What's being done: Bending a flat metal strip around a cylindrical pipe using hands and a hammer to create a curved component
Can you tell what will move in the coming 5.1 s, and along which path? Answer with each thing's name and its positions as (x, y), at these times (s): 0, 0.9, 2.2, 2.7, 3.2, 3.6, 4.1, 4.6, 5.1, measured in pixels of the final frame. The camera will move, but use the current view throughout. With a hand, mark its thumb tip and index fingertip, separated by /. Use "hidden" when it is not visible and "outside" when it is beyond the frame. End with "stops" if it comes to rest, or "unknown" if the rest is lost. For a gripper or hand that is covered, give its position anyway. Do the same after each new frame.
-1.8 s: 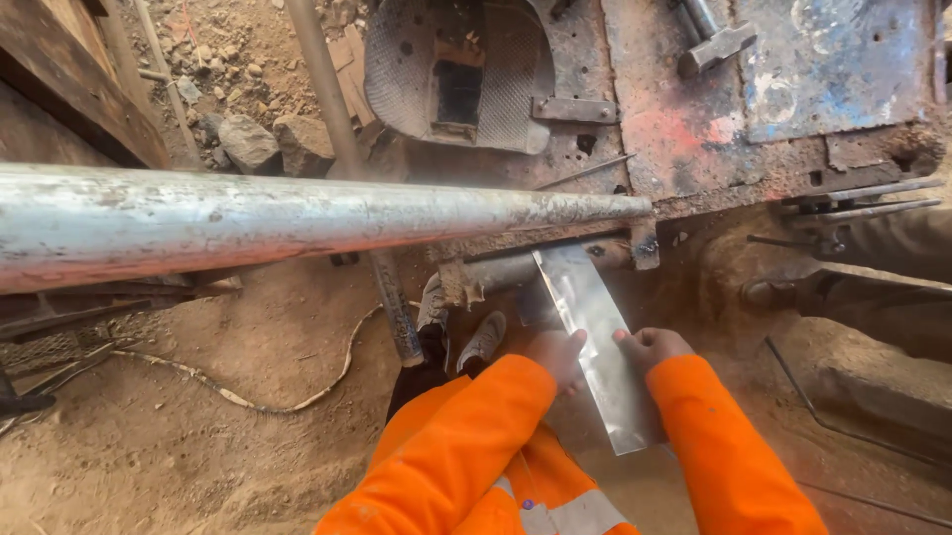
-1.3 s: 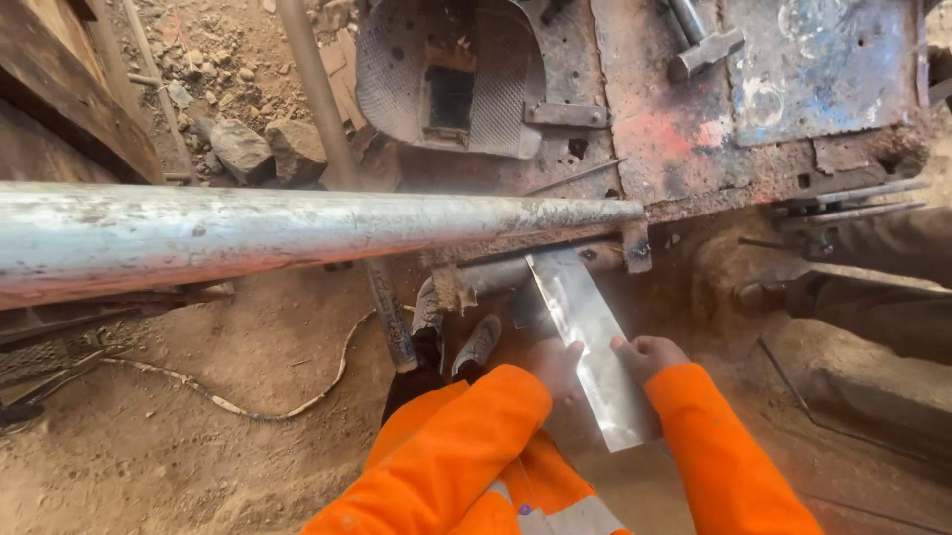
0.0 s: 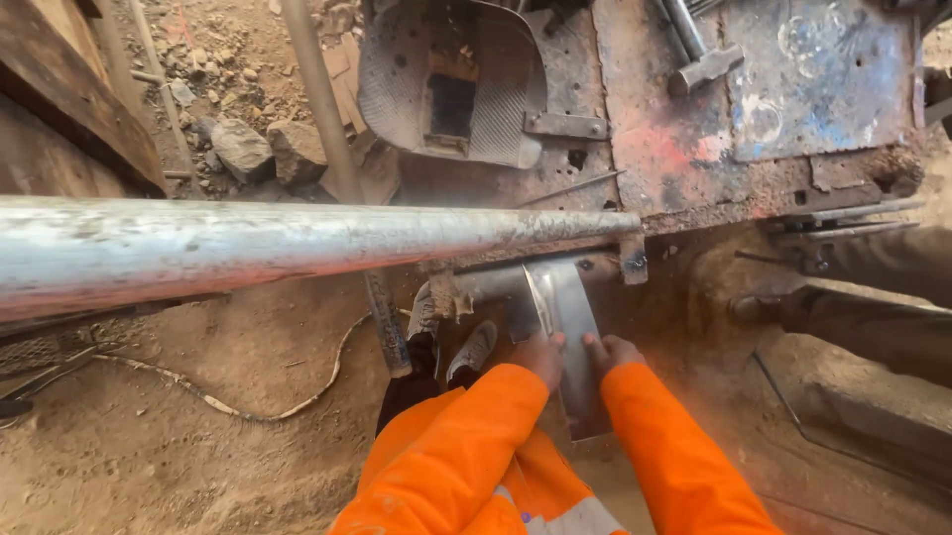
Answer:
shiny sheet metal strip: (570, 334) (571, 327) (577, 321) (570, 325) (569, 327) (568, 315) (565, 309) stops
left hand: (564, 331)/(552, 346) (565, 327)/(539, 328) (575, 328)/(562, 347) (569, 322)/(553, 332) (569, 325)/(556, 346) (564, 329)/(561, 339) (575, 339)/(555, 360) (586, 320)/(576, 339) (576, 319)/(564, 354)
right hand: (581, 339)/(592, 353) (592, 333)/(596, 350) (620, 316)/(612, 338) (590, 332)/(603, 353) (609, 334)/(600, 353) (594, 332)/(606, 351) (586, 334)/(592, 345) (599, 316)/(600, 338) (596, 326)/(599, 348)

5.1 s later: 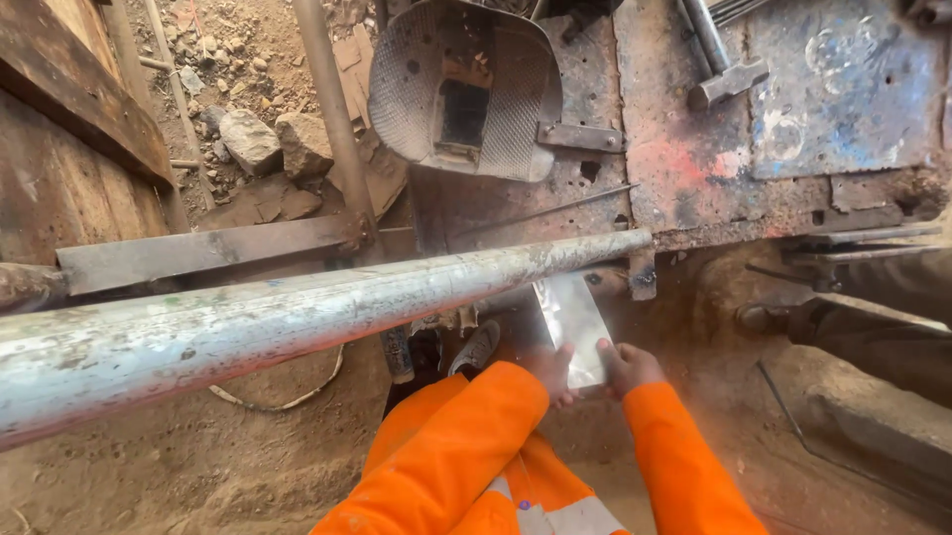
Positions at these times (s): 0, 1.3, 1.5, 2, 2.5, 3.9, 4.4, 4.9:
shiny sheet metal strip: (576, 327) (571, 320) (563, 317) (567, 318) (563, 318) (567, 309) stops
left hand: (579, 341)/(566, 373) (581, 332)/(571, 370) (563, 339)/(546, 353) (562, 324)/(555, 348) (571, 336)/(550, 340) (557, 319)/(561, 353) (557, 327)/(543, 343) (558, 311)/(556, 340)
right hand: (600, 347)/(601, 369) (581, 334)/(593, 340) (581, 337)/(584, 346) (576, 329)/(590, 332) (576, 328)/(581, 336) (585, 318)/(583, 337) (576, 329)/(572, 356) (581, 313)/(583, 329)

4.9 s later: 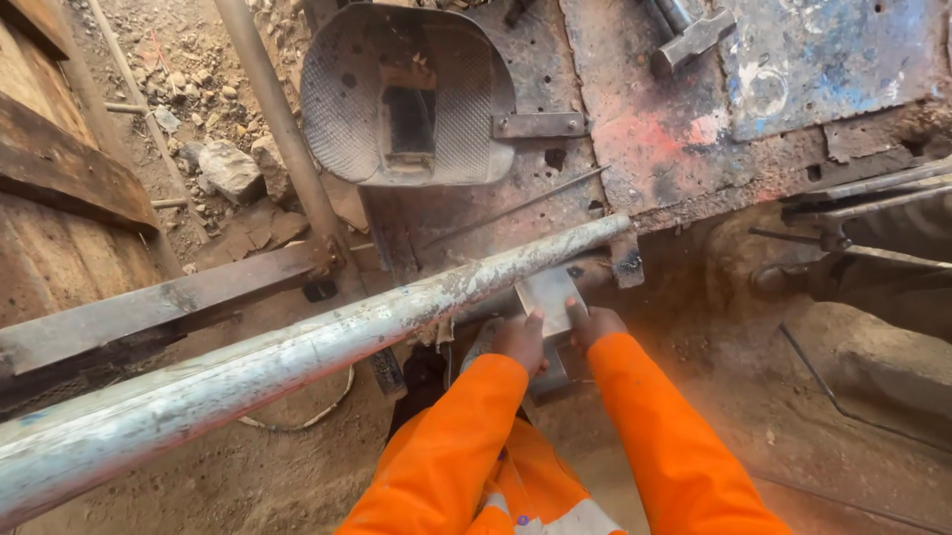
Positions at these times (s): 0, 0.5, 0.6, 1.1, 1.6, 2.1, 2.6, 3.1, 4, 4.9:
left hand: (540, 309)/(544, 339) (539, 307)/(529, 323) (538, 309)/(525, 319) (541, 315)/(546, 345) (533, 302)/(542, 324) (535, 308)/(541, 335) (535, 311)/(539, 335) (536, 305)/(545, 327) (527, 295)/(511, 315) (529, 290)/(542, 307)
right hand: (571, 305)/(577, 321) (562, 303)/(562, 321) (562, 300)/(563, 319) (566, 298)/(569, 312) (557, 282)/(557, 316) (559, 289)/(557, 313) (561, 296)/(559, 314) (554, 286)/(564, 308) (546, 287)/(556, 308) (552, 284)/(554, 302)

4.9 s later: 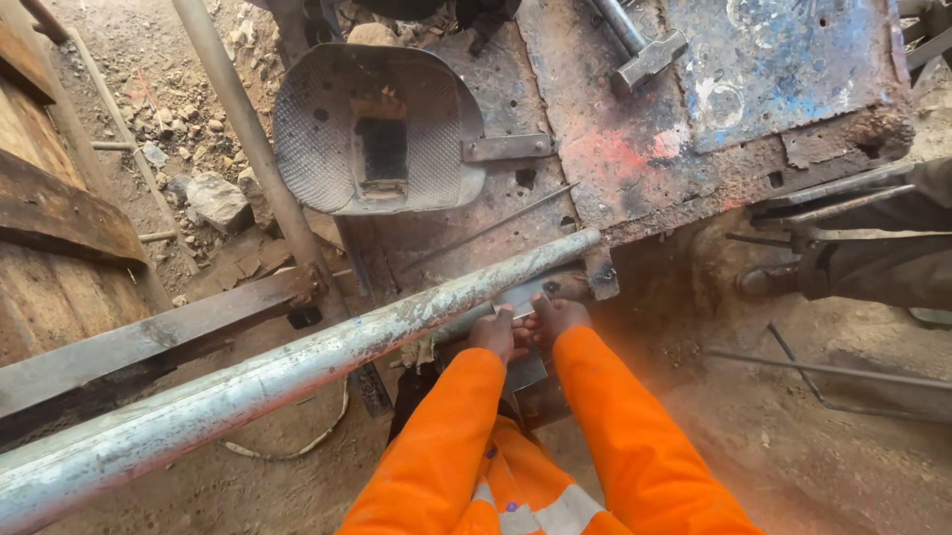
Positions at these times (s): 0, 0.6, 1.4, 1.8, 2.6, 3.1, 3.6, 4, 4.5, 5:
shiny sheet metal strip: (521, 309) (521, 309) (524, 309) (520, 306) (522, 307) (526, 304) (529, 349) (523, 343) (571, 393) outside
left hand: (510, 307)/(524, 322) (523, 300)/(509, 334) (520, 300)/(496, 337) (531, 301)/(519, 336) (539, 298)/(515, 334) (532, 306)/(507, 323) (502, 328)/(495, 342) (433, 397)/(425, 403) (443, 396)/(437, 399) (579, 377)/(580, 366)
right hand: (533, 299)/(535, 317) (530, 303)/(537, 321) (573, 293)/(560, 308) (529, 300)/(544, 324) (512, 326)/(536, 330) (530, 308)/(544, 315) (546, 388)/(548, 401) (542, 329)/(548, 335) (600, 362)/(607, 368) (801, 458)/(776, 496)

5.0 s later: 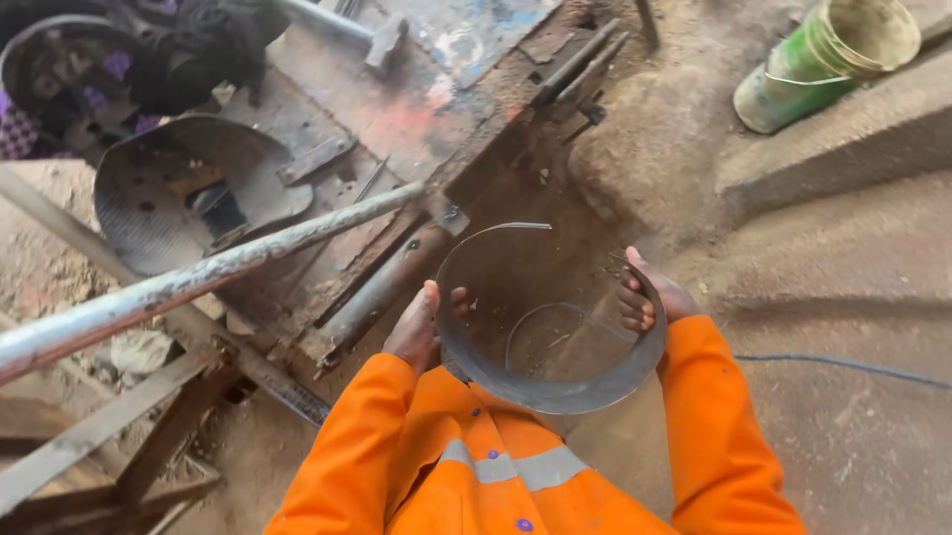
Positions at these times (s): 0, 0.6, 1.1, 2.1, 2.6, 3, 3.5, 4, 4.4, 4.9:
shiny sheet metal strip: (550, 383) (511, 363) (489, 268) (462, 273) (466, 312) (469, 340) (473, 371) (508, 319) (520, 328) (485, 258)
left hand: (428, 278)/(447, 280) (408, 246)/(406, 237) (351, 240)/(394, 231) (397, 246)/(349, 279) unknown
right hand: (634, 249)/(631, 287) (668, 283)/(610, 262) (644, 308)/(601, 288) (637, 261)/(611, 231) (506, 283)/(499, 299) unknown

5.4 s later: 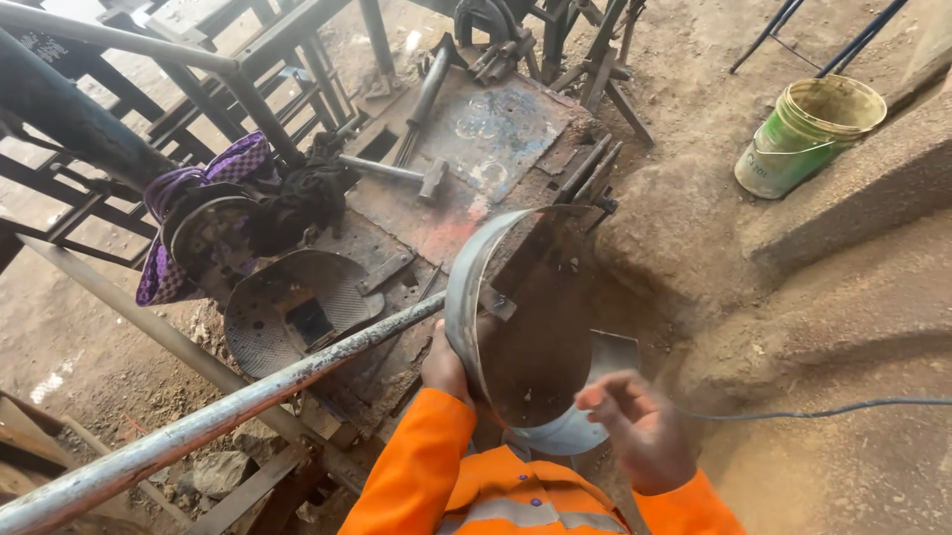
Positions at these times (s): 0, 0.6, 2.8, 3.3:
shiny sheet metal strip: (513, 334) (548, 342) (472, 379) (477, 382)
left hand: (440, 319)/(459, 343) (540, 377)/(532, 408) (464, 370)/(460, 383) (496, 403)/(477, 416)
right hand: (591, 394)/(588, 396) (567, 345)/(561, 351) (502, 378)/(518, 391) (501, 390)/(517, 400)

